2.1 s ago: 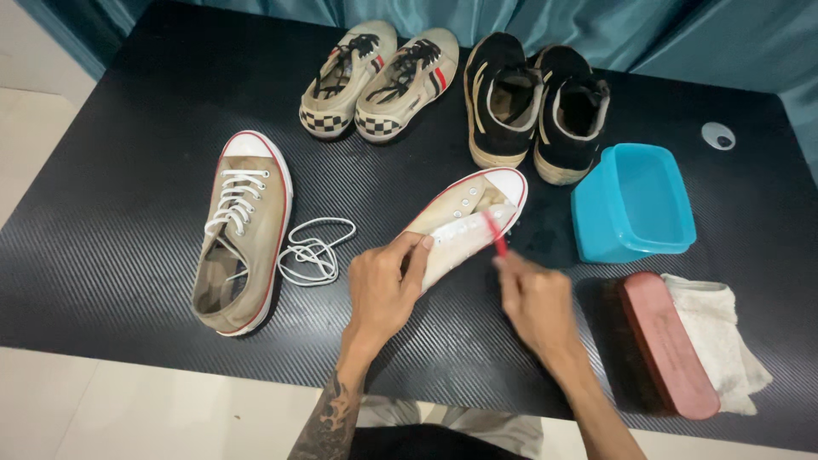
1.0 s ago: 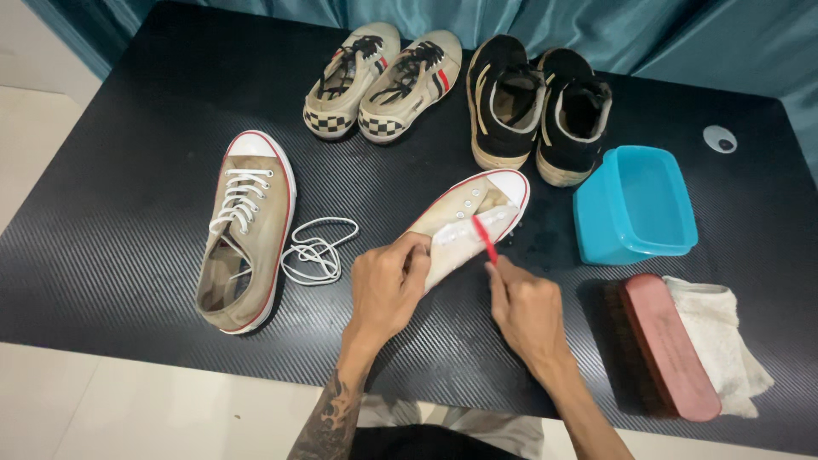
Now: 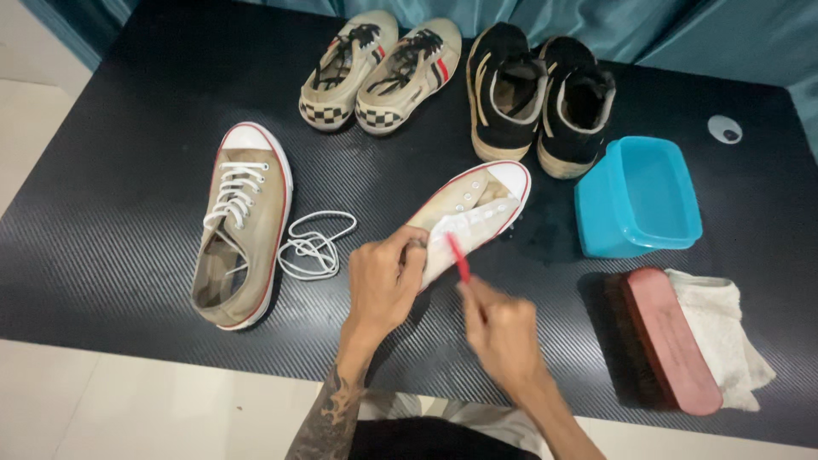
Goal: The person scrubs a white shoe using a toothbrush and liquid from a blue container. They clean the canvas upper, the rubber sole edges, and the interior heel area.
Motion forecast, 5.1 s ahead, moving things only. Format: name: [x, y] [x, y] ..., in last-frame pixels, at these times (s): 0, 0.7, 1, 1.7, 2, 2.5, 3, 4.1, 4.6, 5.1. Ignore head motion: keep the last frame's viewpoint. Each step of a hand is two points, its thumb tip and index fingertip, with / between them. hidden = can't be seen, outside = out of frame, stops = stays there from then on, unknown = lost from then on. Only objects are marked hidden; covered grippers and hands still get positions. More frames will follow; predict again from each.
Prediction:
red toothbrush: [461, 264] [448, 277] [453, 264] [455, 259] [475, 249] [478, 251] [518, 228] [528, 223] [507, 232] [634, 224]
right hand: [463, 292]/[466, 307] [450, 306]/[457, 321] [454, 287]/[453, 284] [457, 281]/[454, 282] [476, 268]/[475, 274] [477, 271]/[485, 288] [516, 249]/[523, 269] [527, 244]/[531, 244] [512, 251]/[516, 257] [646, 251]/[638, 260]

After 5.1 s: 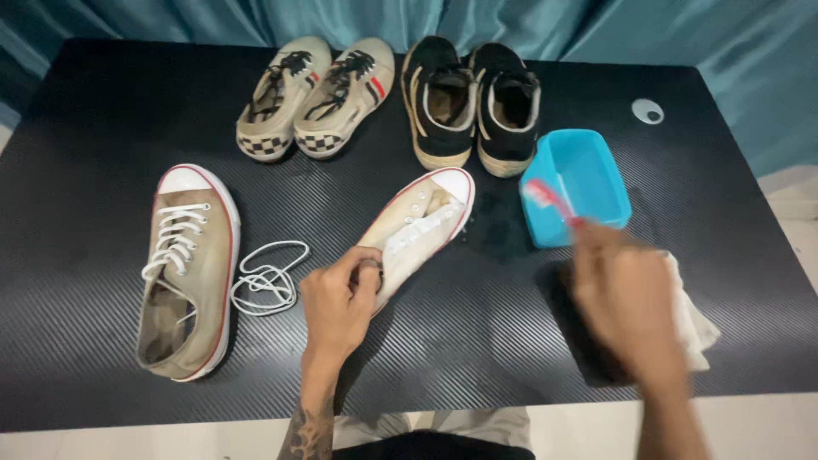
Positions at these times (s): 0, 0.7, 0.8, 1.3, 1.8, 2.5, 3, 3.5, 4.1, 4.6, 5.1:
red toothbrush: [566, 213] [569, 190] [570, 190] [574, 188] [608, 214] [439, 246] [426, 266] [457, 248] [451, 250] [463, 239] [476, 232]
right hand: [580, 237]/[576, 246] [575, 194]/[591, 196] [569, 186]/[583, 195] [579, 189]/[588, 196] [617, 226]/[625, 246] [449, 268]/[449, 273] [434, 287]/[438, 297] [463, 266]/[463, 275] [461, 267]/[462, 273] [467, 258]/[470, 264] [482, 252]/[485, 259]

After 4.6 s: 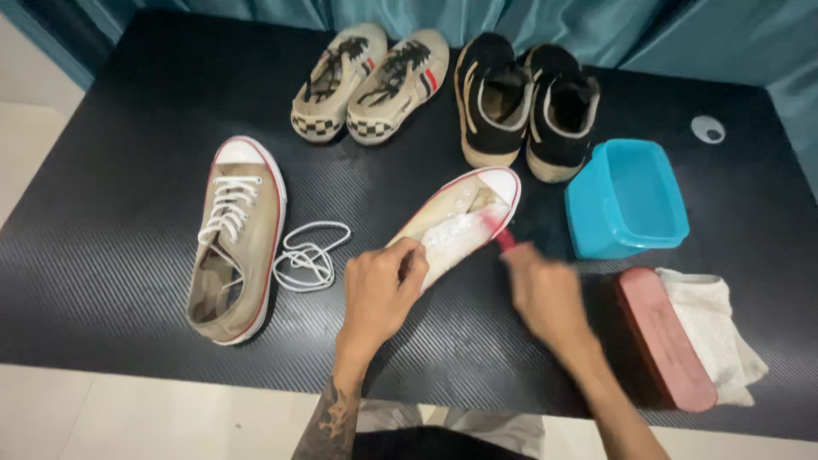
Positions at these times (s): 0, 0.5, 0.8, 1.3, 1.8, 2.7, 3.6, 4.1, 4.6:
red toothbrush: [505, 239] [519, 233] [505, 238] [490, 238] [466, 250] [437, 282] [455, 268] [451, 276] [440, 277]
left hand: [420, 249]/[420, 265] [419, 247]/[419, 264] [421, 248]/[422, 262] [421, 249]/[423, 260] [421, 250]/[423, 259] [399, 297]/[398, 282] [399, 295]/[378, 288] stops
right hand: [507, 259]/[508, 265] [523, 254]/[524, 262] [508, 261]/[506, 266] [496, 258]/[496, 267] [468, 268]/[464, 281] [446, 299]/[441, 309] [462, 290]/[468, 295] [462, 295]/[462, 300] [449, 291]/[455, 303]

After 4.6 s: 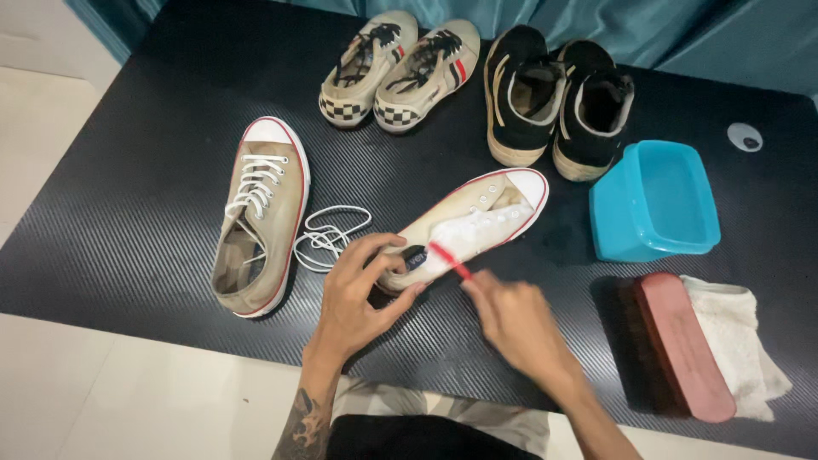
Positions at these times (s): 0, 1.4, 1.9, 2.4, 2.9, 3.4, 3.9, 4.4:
unlaced off-white canvas sneaker: [461, 229] [464, 229] [465, 228] [465, 230] [468, 236] [485, 228] [476, 249] [450, 249]
red toothbrush: [460, 268] [517, 240] [508, 247] [509, 247] [574, 240] [676, 186] [707, 191] [503, 284]
left hand: [421, 282]/[401, 276] [422, 281]/[403, 277] [424, 283]/[404, 275] [424, 282]/[410, 263] [432, 296]/[410, 246] [445, 300]/[416, 227] [447, 307]/[411, 245] [454, 302]/[388, 238]
right hand: [469, 283]/[473, 295] [518, 256]/[524, 275] [510, 262]/[514, 277] [511, 264]/[513, 272] [578, 263]/[579, 269] [676, 191]/[696, 180] [717, 199]/[735, 210] [506, 305]/[498, 301]

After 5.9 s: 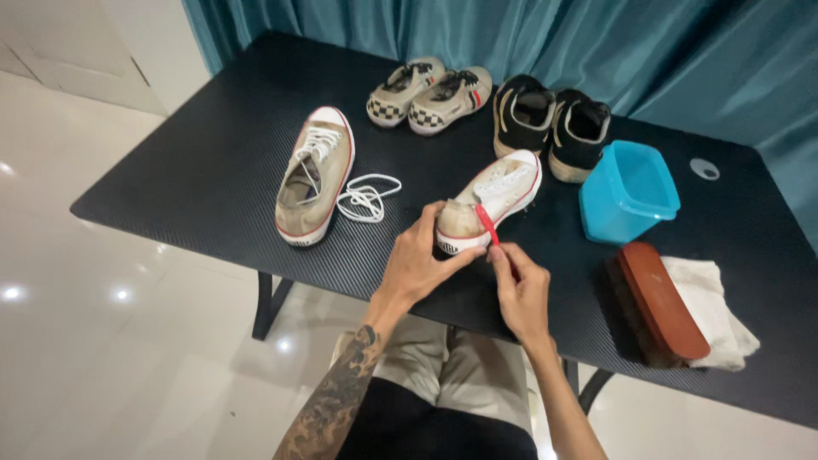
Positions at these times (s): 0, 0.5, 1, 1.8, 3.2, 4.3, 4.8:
unlaced off-white canvas sneaker: [488, 201] [486, 193] [454, 177] [461, 170] stops
red toothbrush: [493, 235] [509, 210] [548, 164] [479, 181] [488, 173] [471, 177] [488, 170]
left hand: [480, 252]/[447, 203] [477, 236]/[441, 188] [442, 215]/[406, 175] [466, 218]/[431, 165] stops
right hand: [494, 250]/[486, 260] [510, 226]/[501, 231] [543, 177]/[524, 189] [480, 193]/[479, 201] [487, 176]/[482, 175] [477, 171]/[478, 183] [494, 165]/[492, 178]

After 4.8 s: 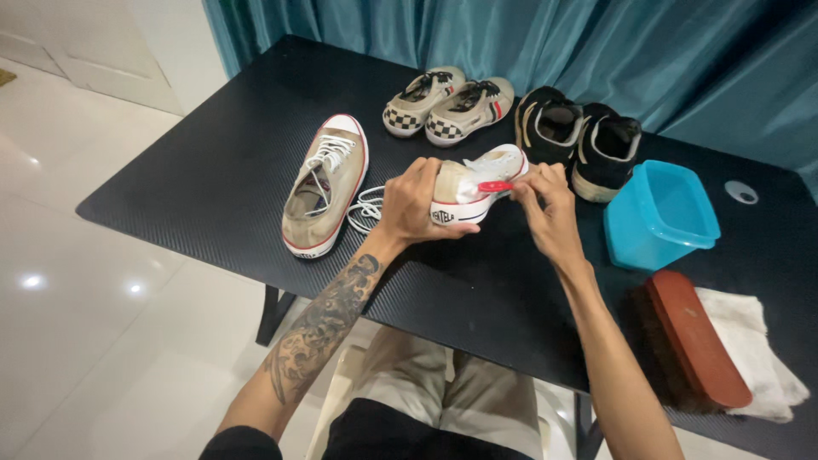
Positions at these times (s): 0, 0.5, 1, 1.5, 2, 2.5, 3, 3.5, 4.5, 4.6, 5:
unlaced off-white canvas sneaker: [474, 184] [474, 186] [477, 186] [480, 187] [477, 196] [467, 198] [476, 207] [485, 210] [495, 179] [494, 182] [510, 190]
red toothbrush: [506, 187] [483, 201] [514, 192] [579, 168] [556, 151] [519, 104] [531, 140] [531, 135] [574, 105] [588, 113] [610, 174]
left hand: [478, 232]/[445, 172] [479, 231]/[445, 175] [480, 232]/[444, 176] [474, 239]/[450, 178] [450, 250]/[438, 209] [447, 209]/[436, 186] [463, 201]/[454, 199] [453, 178]/[475, 164] [487, 205]/[488, 206] [488, 222]/[489, 212] [512, 224]/[519, 213]
right hand: [514, 183]/[511, 196] [489, 197]/[488, 204] [523, 189]/[520, 201] [589, 164]/[570, 192] [526, 176]/[550, 180] [503, 142]/[526, 126] [491, 210]/[527, 179] [506, 217]/[533, 174] [555, 157]/[571, 146] [557, 165]/[579, 155] [563, 206]/[590, 203]

